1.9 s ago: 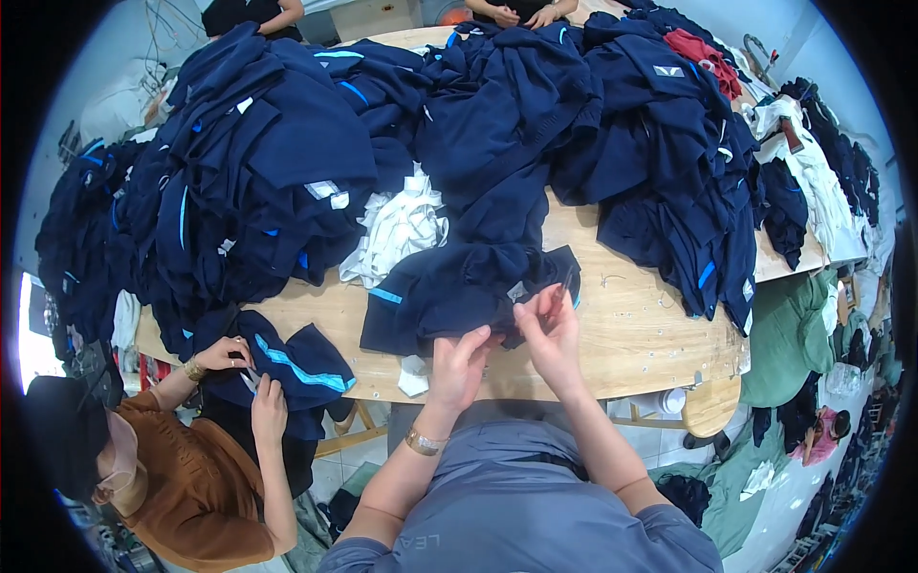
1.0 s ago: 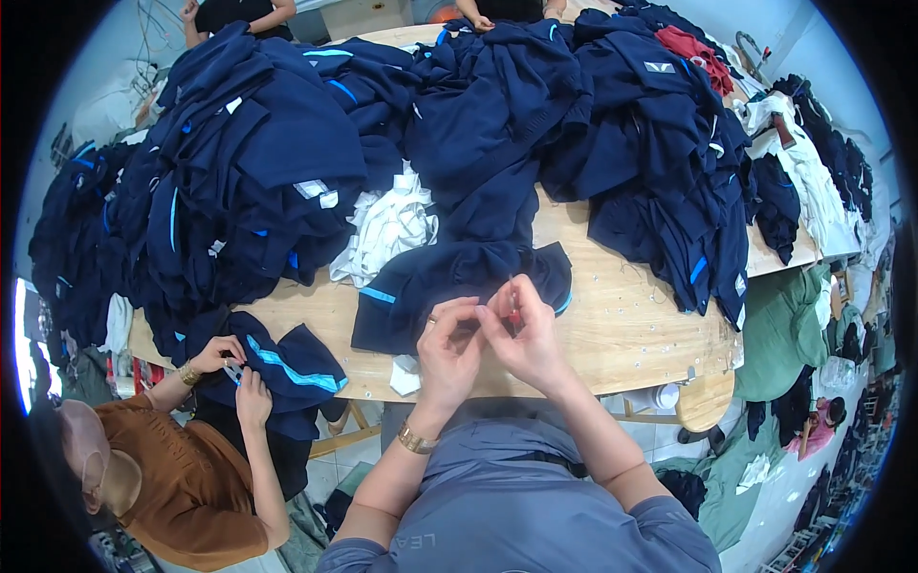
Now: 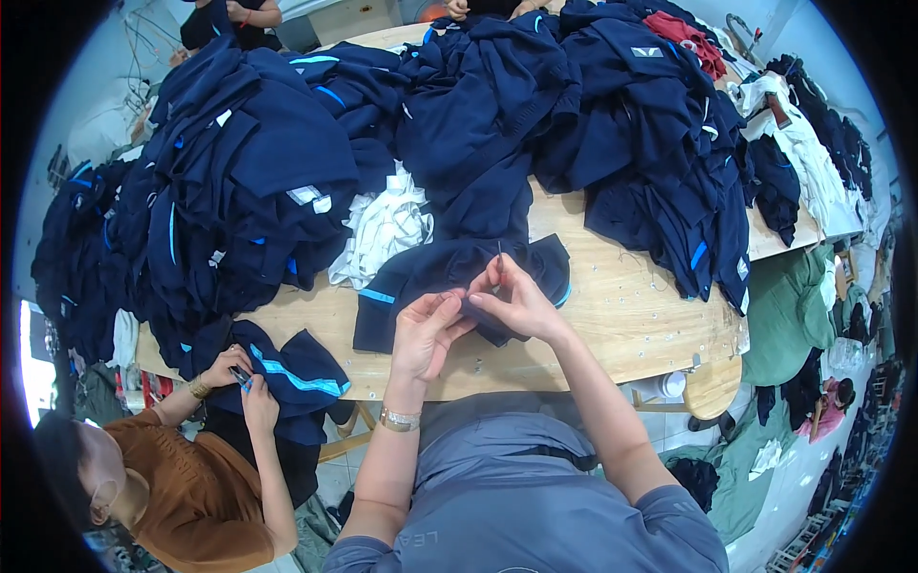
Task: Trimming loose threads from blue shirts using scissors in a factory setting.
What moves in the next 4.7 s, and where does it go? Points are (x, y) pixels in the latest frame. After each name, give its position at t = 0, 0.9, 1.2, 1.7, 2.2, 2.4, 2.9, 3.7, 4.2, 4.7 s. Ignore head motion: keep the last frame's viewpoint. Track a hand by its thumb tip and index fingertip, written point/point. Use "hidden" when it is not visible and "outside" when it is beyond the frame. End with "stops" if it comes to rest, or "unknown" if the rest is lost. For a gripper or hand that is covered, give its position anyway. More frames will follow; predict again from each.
red-handled thread snips: (499, 269) (515, 307) (506, 307) (505, 303) (502, 301) (502, 300) (521, 277) (569, 290) (606, 295) (590, 310)
left hand: (449, 302)/(453, 300) (459, 288)/(460, 286) (462, 287)/(462, 283) (462, 285)/(464, 283) (461, 285)/(463, 281) (459, 283)/(461, 281) (446, 291)/(449, 290) (376, 473)/(390, 441) (523, 338)/(522, 319) (530, 345)/(516, 336)
right hand: (472, 295)/(494, 283) (493, 317)/(521, 308) (490, 317)/(519, 308) (488, 315)/(516, 305) (487, 314)/(517, 305) (486, 314)/(517, 305) (514, 285)/(536, 288) (540, 299)/(559, 300) (589, 285)/(597, 299) (569, 305)/(582, 305)

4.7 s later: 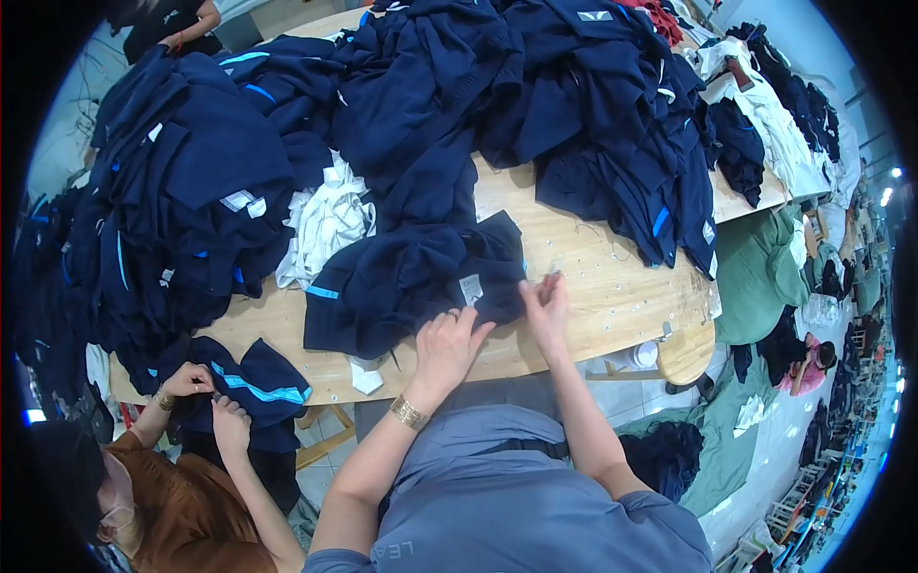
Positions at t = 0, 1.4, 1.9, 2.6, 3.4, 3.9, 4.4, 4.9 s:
navy shirt with light blue stripes: (416, 282) (415, 280) (391, 285) (412, 300) (421, 299) (404, 287) (421, 291) (418, 286)
red-handled thread snips: (549, 285) (592, 264) (480, 218) (512, 210) (471, 290) (556, 271) (510, 257) (497, 252)
left hand: (489, 329)/(473, 321) (522, 280)/(515, 266) (438, 337)/(417, 303) (429, 285)/(427, 275) (437, 269)/(443, 272) (511, 311)/(511, 260) (443, 258)/(426, 242) (417, 299)/(397, 259)
right hand: (526, 282)/(540, 281) (561, 263)/(573, 266) (441, 245)/(468, 240) (479, 232)/(486, 232) (463, 306)/(495, 298) (553, 271)/(534, 284) (461, 287)/(493, 276) (451, 288)/(480, 270)

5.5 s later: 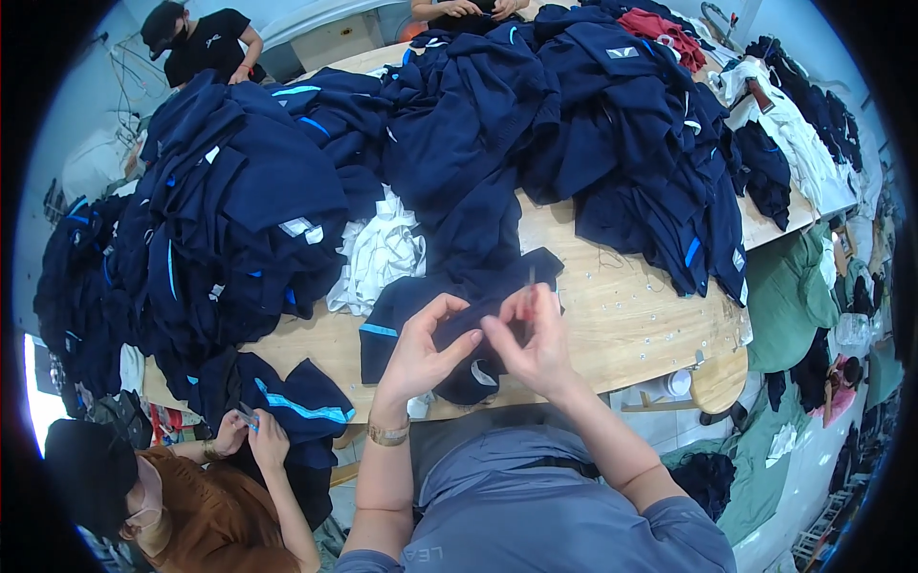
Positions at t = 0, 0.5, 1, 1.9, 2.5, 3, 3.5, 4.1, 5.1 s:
navy shirt with light blue stripes: (462, 322) (465, 330) (469, 327) (465, 328) (473, 332) (482, 335) (486, 326) (478, 336) (478, 336)
red-handled thread snips: (531, 297) (581, 276) (516, 328) (511, 332) (538, 296) (591, 296) (566, 283) stops
left hand: (481, 336)/(470, 319) (481, 340)/(472, 326) (471, 340)/(469, 319) (476, 345)/(472, 329) (504, 337)/(502, 309) (471, 306)/(451, 296) (477, 324)/(453, 293) (515, 323)/(514, 294) (492, 317)/(491, 308)
right hand: (496, 316)/(516, 310) (550, 301)/(558, 310) (511, 342)/(539, 333) (504, 350)/(533, 336) (516, 321)/(532, 302) (567, 318)/(585, 311) (552, 308)/(570, 290) (526, 321)/(552, 302) (555, 289)/(565, 298)

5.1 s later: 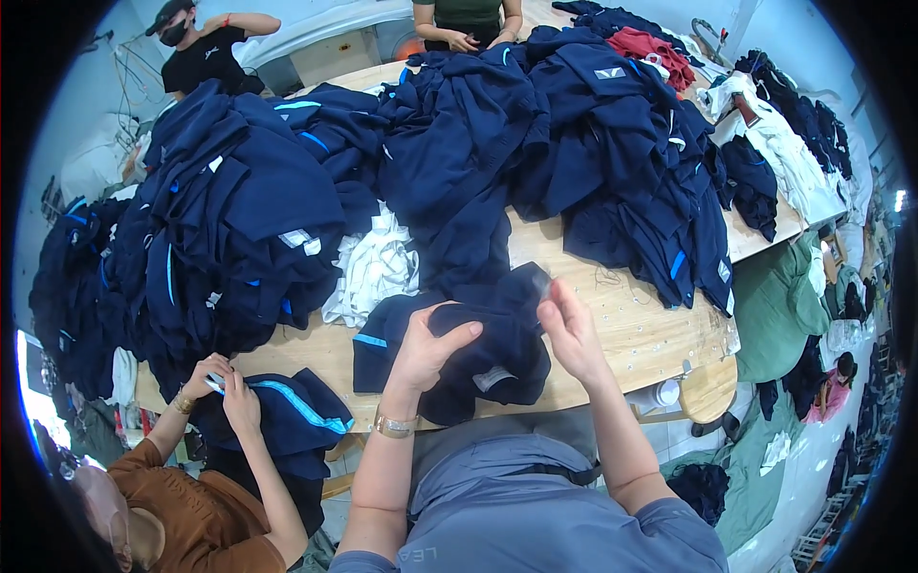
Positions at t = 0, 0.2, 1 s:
red-handled thread snips: (548, 295) (529, 320) (549, 301)
right hand: (539, 300)/(549, 309) (515, 335)/(545, 330) (525, 323)/(537, 315)

